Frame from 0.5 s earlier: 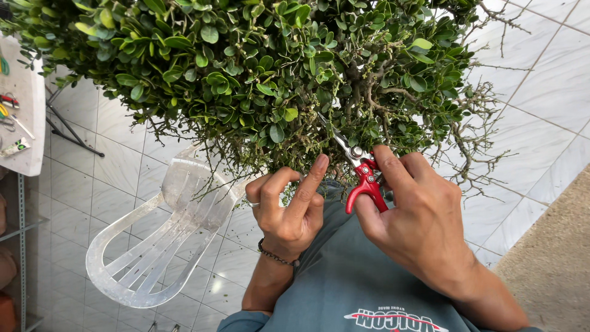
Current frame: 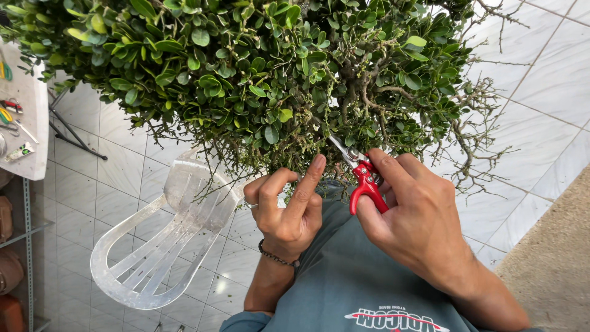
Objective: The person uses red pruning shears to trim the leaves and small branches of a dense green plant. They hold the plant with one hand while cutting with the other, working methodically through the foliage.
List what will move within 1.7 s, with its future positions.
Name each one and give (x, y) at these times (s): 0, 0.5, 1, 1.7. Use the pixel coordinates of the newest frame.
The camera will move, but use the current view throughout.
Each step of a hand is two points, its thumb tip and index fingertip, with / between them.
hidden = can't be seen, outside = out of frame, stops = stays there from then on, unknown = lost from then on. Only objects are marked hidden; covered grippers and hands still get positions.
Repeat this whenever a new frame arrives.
red pruning shears: (363, 172) (366, 175) (502, 182) (474, 188)
left hand: (313, 190)/(318, 162) (300, 186)/(318, 163) (370, 165)/(349, 159) (334, 164)/(341, 163)
right hand: (369, 196)/(367, 155) (374, 198)/(371, 160) (505, 209)/(508, 159) (486, 209)/(484, 169)

